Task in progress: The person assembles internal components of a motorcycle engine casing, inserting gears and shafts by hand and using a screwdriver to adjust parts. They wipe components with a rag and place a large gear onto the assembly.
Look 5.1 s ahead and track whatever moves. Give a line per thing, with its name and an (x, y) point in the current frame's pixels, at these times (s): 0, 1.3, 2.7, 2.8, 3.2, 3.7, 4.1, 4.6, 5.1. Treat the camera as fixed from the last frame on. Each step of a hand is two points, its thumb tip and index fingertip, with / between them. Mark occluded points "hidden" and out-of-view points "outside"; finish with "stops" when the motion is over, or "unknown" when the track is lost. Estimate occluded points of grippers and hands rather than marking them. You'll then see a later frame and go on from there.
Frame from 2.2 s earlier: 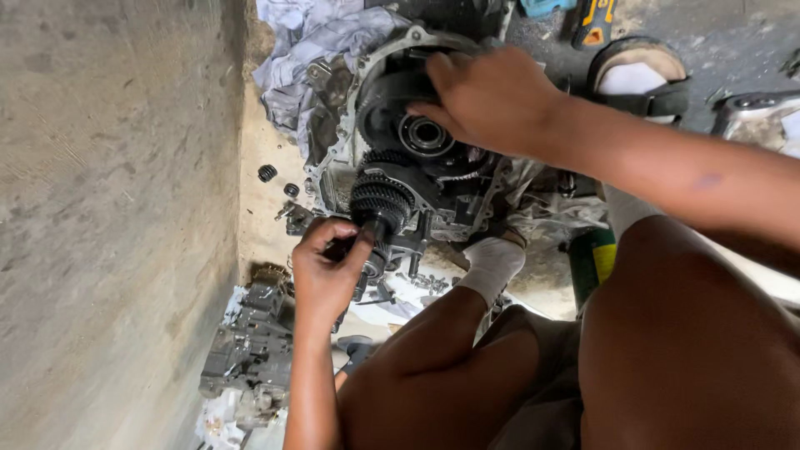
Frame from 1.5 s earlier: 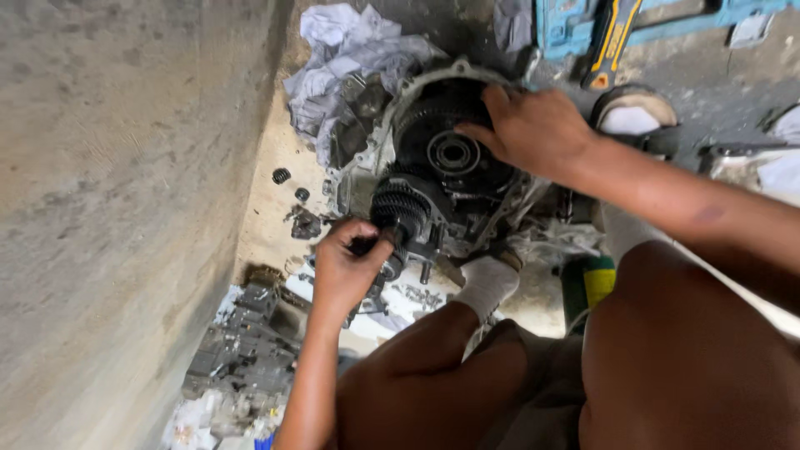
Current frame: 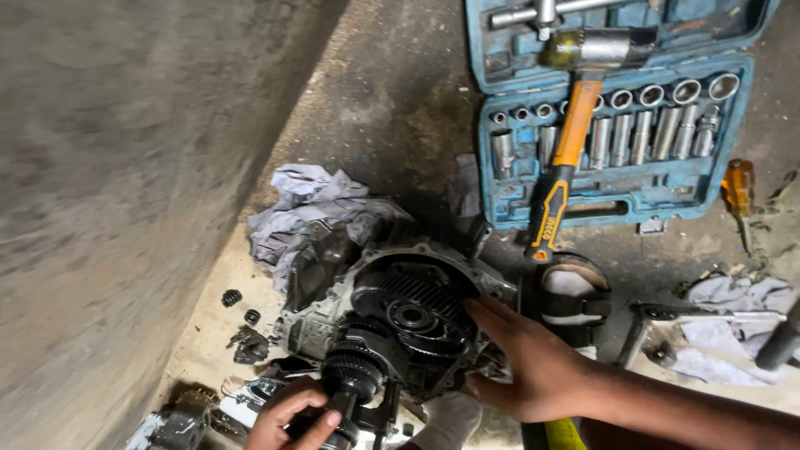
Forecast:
transmission gear shaft cluster: (351, 381) (355, 371) (337, 395) (334, 402) outside outside outside outside (352, 414)
long dark-handled screwdriver: hidden hidden (514, 330) (514, 330) (514, 330) (514, 330) (514, 330) (520, 322) (529, 310)
left hand: (336, 417)/(330, 411) (362, 435)/(342, 386) (358, 415)/(319, 372) (355, 416)/(310, 376) outside outside outside outside (359, 427)/(334, 389)
right hand: (480, 381)/(474, 301) (460, 302)/(474, 269) unknown

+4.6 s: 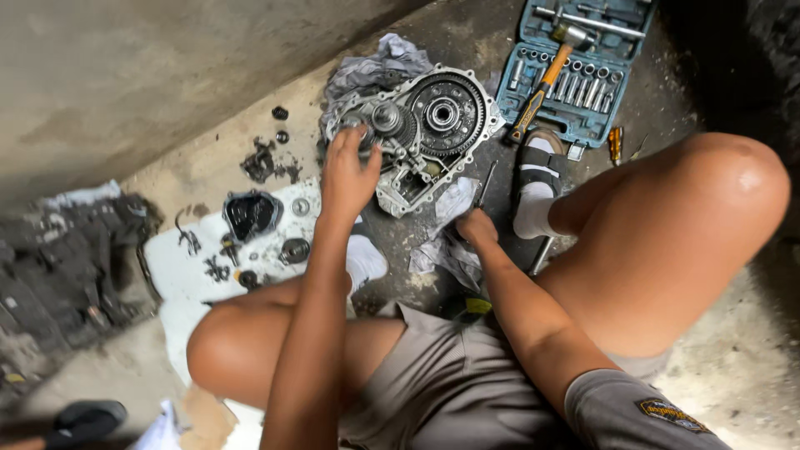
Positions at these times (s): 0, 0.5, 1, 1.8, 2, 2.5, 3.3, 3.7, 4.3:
transmission gear shaft cluster: (379, 125) (396, 124) (394, 135) (395, 132) (394, 134) (394, 134) (393, 133) (394, 129) (388, 134)
long dark-handled screwdriver: (482, 196) (484, 210) (442, 209) (435, 201) (439, 198) (434, 203) (438, 199) (438, 197) (431, 201)
left hand: (378, 146)/(365, 125) (397, 133)/(395, 103) (387, 152)/(391, 118) (390, 146)/(385, 125) (390, 145)/(383, 127) (390, 143)/(384, 127) (390, 144)/(384, 127) (397, 116)/(388, 117) (380, 157)/(381, 124)
right hand: (455, 214)/(469, 215) (473, 229)/(487, 235) (447, 229)/(454, 225) (440, 226)/(447, 223) (442, 221)/(453, 220) (443, 227)/(449, 217) (443, 221)/(450, 216) (443, 219)/(450, 214) (440, 221)/(449, 227)

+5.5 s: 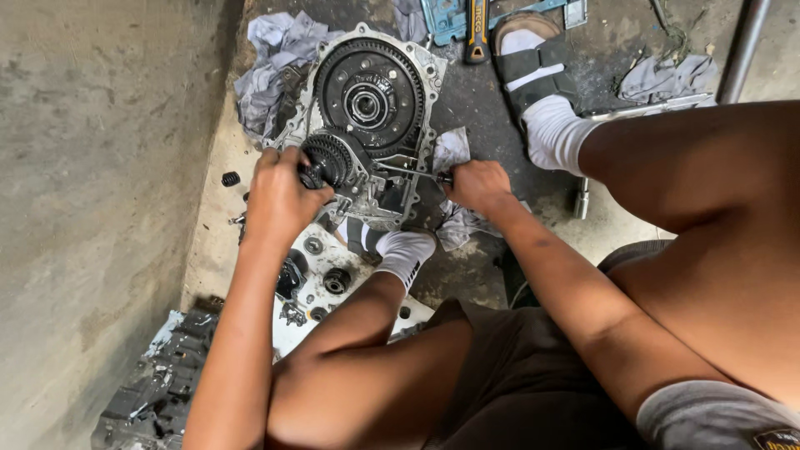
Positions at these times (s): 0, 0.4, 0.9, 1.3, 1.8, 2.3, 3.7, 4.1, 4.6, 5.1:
long dark-handled screwdriver: (420, 174) (425, 174) (425, 171) (426, 171) (423, 173) (425, 169) (466, 135) stops
left hand: (330, 199)/(304, 164) (334, 201)/(309, 163) (336, 201)/(316, 168) (335, 201)/(312, 160) (329, 203)/(311, 161) (328, 201)/(308, 175) (341, 190)/(320, 150) (340, 194)/(318, 157) (339, 190)/(315, 167) (341, 187)/(315, 166)
right hand: (446, 188)/(459, 184) (449, 186)/(461, 182) (448, 185)/(462, 179) (448, 184)/(460, 178) (449, 181)/(463, 178) (456, 180)/(472, 176) (347, 149)/(348, 131) (349, 153)/(344, 128) (341, 154)/(335, 130) (396, 121)/(401, 135)

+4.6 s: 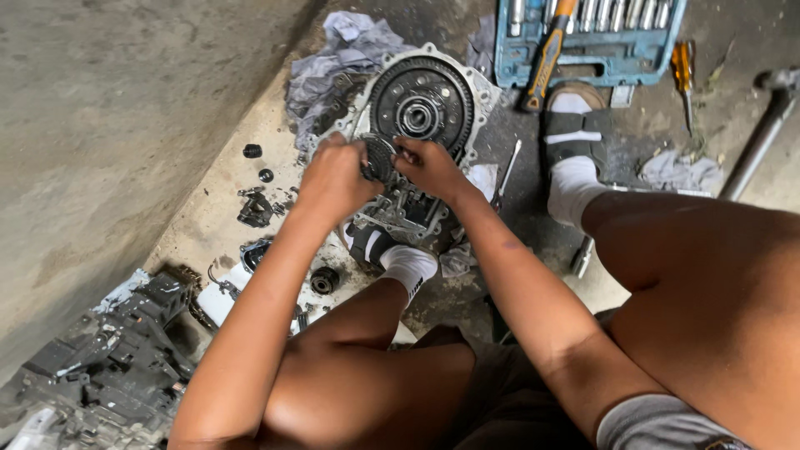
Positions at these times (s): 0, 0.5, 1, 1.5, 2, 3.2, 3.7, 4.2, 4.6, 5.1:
left hand: (376, 189)/(359, 161) (379, 187)/(359, 160) (385, 181)/(365, 155) (388, 179)/(367, 152) (388, 181)/(368, 156) (382, 184)/(366, 157) (382, 187)/(364, 159) (380, 191)/(362, 166) (379, 195)/(365, 162) (378, 188)/(362, 171)
right hand: (386, 156)/(385, 133) (444, 141)/(442, 156) (432, 133)/(433, 138) (439, 126)/(440, 142) (447, 118)/(449, 137) (440, 100)/(474, 95) (441, 88)/(462, 102) (424, 78)/(457, 89) (424, 77)/(458, 91) (426, 85)/(458, 101)

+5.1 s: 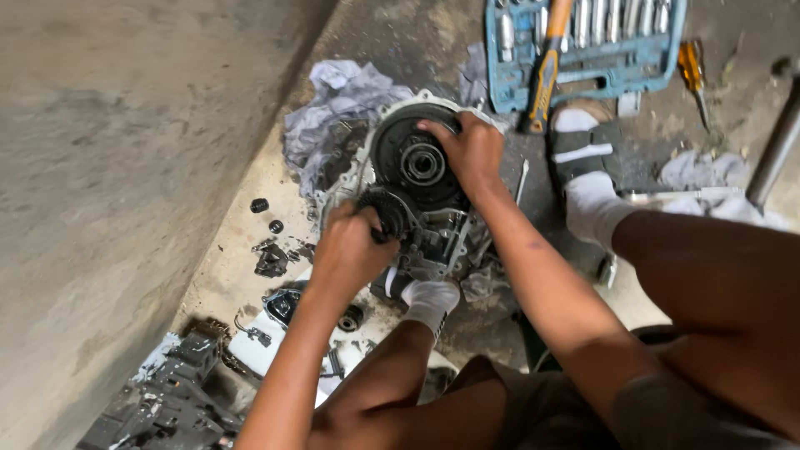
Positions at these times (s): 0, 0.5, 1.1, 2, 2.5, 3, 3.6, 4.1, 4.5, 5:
transmission gear shaft cluster: (379, 217) (377, 220) (379, 214) (381, 215) (357, 234) (374, 222) (358, 234) stops
long dark-handled screwdriver: (519, 190) (519, 190) (519, 190) (519, 190) (519, 190) (519, 190) (519, 190) (519, 190) (519, 190) (541, 188)
left hand: (390, 241)/(372, 225) (381, 226)/(364, 227) (385, 221)/(366, 223) (409, 221)/(386, 201) (446, 176)/(407, 151) (420, 220)/(393, 210) (437, 203)/(425, 195) (492, 136)/(447, 135) (491, 138)/(440, 132) (486, 140)/(448, 143)
right hand: (423, 126)/(458, 135) (433, 137)/(460, 138) (432, 132)/(460, 135) (430, 135)/(454, 126) (427, 127)/(455, 124) (430, 128)/(453, 123) (455, 109)/(448, 118) (483, 100)/(457, 116) (526, 186)/(554, 171) (518, 207)/(540, 205)

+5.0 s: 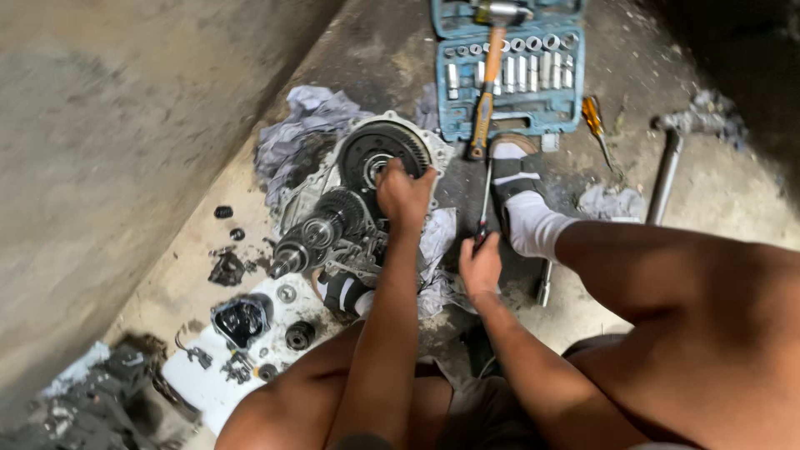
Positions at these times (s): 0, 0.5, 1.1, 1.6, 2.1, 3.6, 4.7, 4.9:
long dark-handled screwdriver: (484, 215) (521, 104) (461, 182) (428, 221) (405, 218) (420, 217) (422, 205) (419, 204)
left hand: (435, 165)/(404, 165) (442, 153)/(407, 148) (429, 183)/(402, 182) (420, 192)/(396, 192) (413, 195)/(392, 197) (419, 190)/(398, 192) (419, 183)/(401, 191) (413, 180)/(397, 192)
right hand: (463, 227)/(482, 227) (524, 138)/(537, 120) (484, 173)/(474, 152) (473, 203)/(456, 180) (463, 213)/(446, 173) (460, 197)/(443, 165) (445, 176)/(433, 154) (446, 175)/(433, 151)

